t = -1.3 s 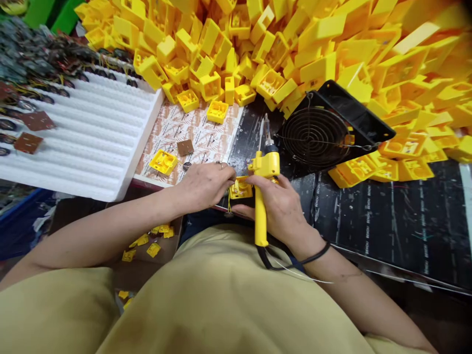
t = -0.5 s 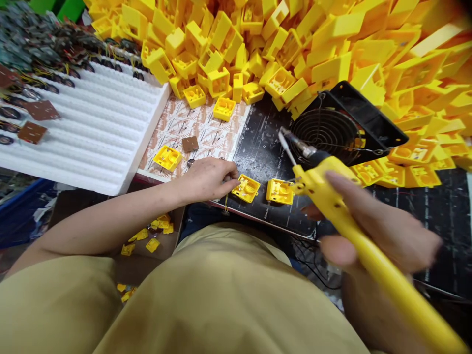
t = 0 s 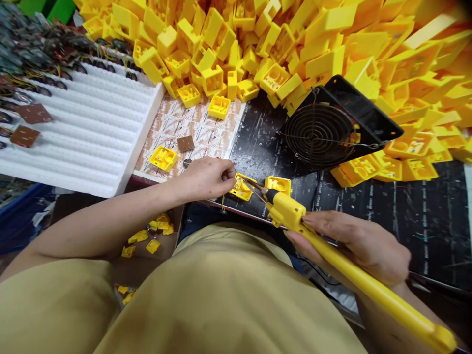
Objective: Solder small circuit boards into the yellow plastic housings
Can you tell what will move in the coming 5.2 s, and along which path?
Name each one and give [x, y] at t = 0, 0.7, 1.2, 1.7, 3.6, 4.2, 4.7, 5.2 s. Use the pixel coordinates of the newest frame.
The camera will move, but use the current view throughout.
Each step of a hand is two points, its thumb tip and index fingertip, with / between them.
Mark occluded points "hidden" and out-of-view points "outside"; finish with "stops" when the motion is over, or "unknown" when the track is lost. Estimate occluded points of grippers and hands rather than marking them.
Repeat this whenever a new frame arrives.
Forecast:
yellow soldering gun: [289, 212] [297, 218] [282, 221] [346, 188] [350, 178] [284, 148] [247, 147] [253, 166]
yellow plastic housing: [243, 187] [243, 185] [243, 184] [245, 187] [242, 187] [262, 170] [267, 167] [267, 167]
yellow plastic housing: [164, 158] [164, 158] [164, 158] [164, 158] [164, 158] [226, 165] [229, 171] [234, 191]
left hand: [229, 180]/[229, 182] [231, 181]/[229, 181] [230, 181]/[228, 182] [252, 182]/[237, 182] [182, 144]/[179, 132] [198, 179]/[207, 191] [215, 180]/[216, 172] [222, 183]/[223, 186]
right hand: [288, 227]/[306, 225] [298, 236]/[308, 238] [286, 239]/[294, 240] [301, 221]/[312, 198] [292, 196]/[288, 191] [253, 185]/[256, 172] [234, 182]/[231, 169] [235, 210]/[237, 189]

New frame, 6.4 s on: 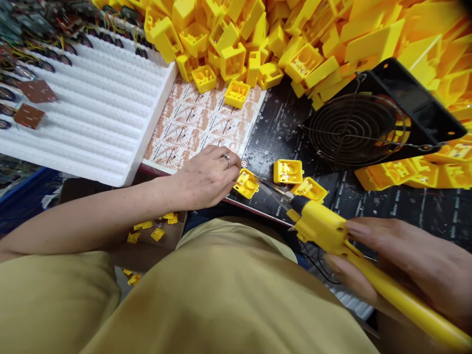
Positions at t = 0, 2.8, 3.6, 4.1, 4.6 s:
yellow soldering gun: [323, 227] hidden [299, 170] [290, 166] [279, 161]
yellow plastic housing: [288, 172] [288, 172] [257, 187] [254, 181] [254, 181]
yellow plastic housing: [310, 191] hidden [278, 189] [274, 190] [269, 191]
brown wired circuit board: [29, 116] [29, 116] [29, 116] [23, 97] hidden
left hand: [234, 178]/[229, 180] [174, 207]/[191, 205] [253, 196]/[263, 161] [50, 103]/[32, 92] outside

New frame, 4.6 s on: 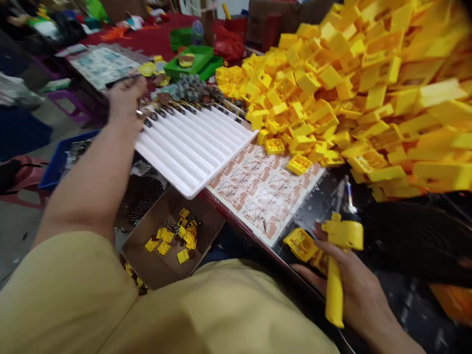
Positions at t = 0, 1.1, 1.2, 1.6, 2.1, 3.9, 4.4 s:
yellow soldering gun: [342, 236] [349, 232] [349, 232] [347, 238] [352, 239] hidden [401, 316]
yellow plastic housing: [322, 261] [328, 256] [329, 255] [331, 264] [331, 266] [348, 266] [348, 266]
brown wired circuit board: hidden [308, 171] [313, 154] [297, 184] stops
green wired circuit board: hidden hidden hidden hidden [249, 209] hidden [279, 229]
left hand: [144, 76]/[143, 85] [318, 187]/[310, 171] [335, 168]/[322, 157] [293, 185]/[280, 176] [258, 215]/[257, 203] [292, 235]/[283, 236] [287, 236]/[289, 229]
right hand: [301, 261]/[311, 240] [304, 251]/[317, 237] [310, 249]/[320, 237] [306, 260]/[319, 246] [303, 264]/[319, 246] unknown

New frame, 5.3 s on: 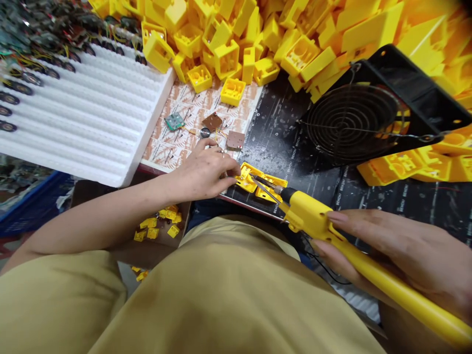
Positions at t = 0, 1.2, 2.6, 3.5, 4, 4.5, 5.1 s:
yellow soldering gun: [310, 216] [288, 216] [312, 205] [314, 201] [335, 174] [317, 153] [299, 133]
yellow plastic housing: [249, 178] [251, 177] [249, 177] [250, 178] [252, 178] [246, 197] [246, 197]
yellow plastic housing: [271, 187] [271, 187] [271, 187] [271, 187] [271, 187] [268, 175] [263, 162]
brown and green wired circuit board: [235, 141] [235, 141] [235, 141] [235, 141] [235, 141] [232, 122] [226, 83]
left hand: [233, 178]/[233, 179] [236, 175]/[233, 179] [239, 167]/[238, 171] [239, 168]/[235, 171] [242, 170]/[241, 164] [248, 167]/[245, 150] [234, 72]/[230, 75]
right hand: [317, 234]/[324, 210] [299, 238]/[305, 239] [321, 227]/[323, 209] [317, 219]/[332, 224] [300, 206]/[297, 191] unknown

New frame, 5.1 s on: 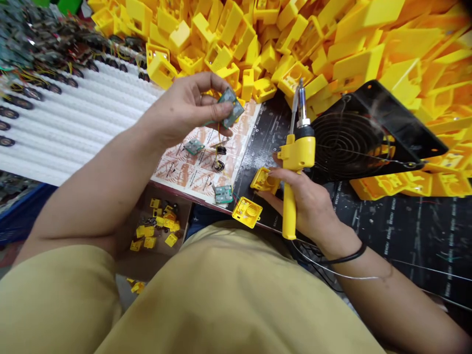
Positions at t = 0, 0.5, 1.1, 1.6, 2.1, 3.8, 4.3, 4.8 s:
yellow soldering gun: [297, 154] [295, 163] [301, 163] [342, 178] [334, 225] hidden [378, 204] [327, 214]
brown and green wired circuit board: [230, 107] [241, 166] [249, 178] [240, 189] stops
left hand: [239, 101]/[233, 99] [245, 175]/[256, 177] [259, 166]/[247, 160] [252, 175]/[251, 177] [250, 181]/[244, 183] [250, 181]/[248, 180] [248, 175]/[246, 178] [258, 171]/[255, 175]
right hand: [264, 193]/[267, 176] [265, 196]/[268, 179] [269, 199]/[274, 182] [297, 213]/[303, 198] [331, 240]/[348, 225] unknown

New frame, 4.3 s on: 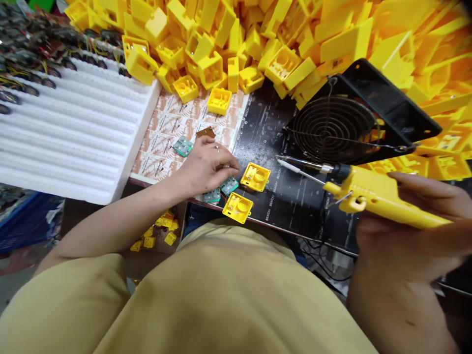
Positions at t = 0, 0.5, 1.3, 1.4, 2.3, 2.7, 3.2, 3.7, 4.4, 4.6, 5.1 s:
yellow soldering gun: [367, 193] [316, 206] [325, 199] [322, 190] [310, 147] [267, 115] [322, 148] [322, 195] [329, 187] [320, 192] [309, 193]
yellow plastic housing: [255, 177] [256, 178] [256, 177] [257, 178] [251, 194] stops
yellow plastic housing: [219, 100] [219, 100] [219, 100] [219, 100] [219, 100] [253, 149] [258, 164] stops
left hand: [237, 170]/[235, 174] [248, 165]/[245, 169] [247, 166]/[243, 169] [248, 167]/[244, 170] [233, 132]/[240, 122] [219, 143]/[220, 145] [242, 156]/[240, 158] [241, 163]/[240, 164] [241, 160]/[240, 164] [242, 160]/[240, 164] [243, 159]/[242, 161]
right hand: outside/[391, 177] [323, 226]/[331, 222] [334, 216]/[352, 222] unknown

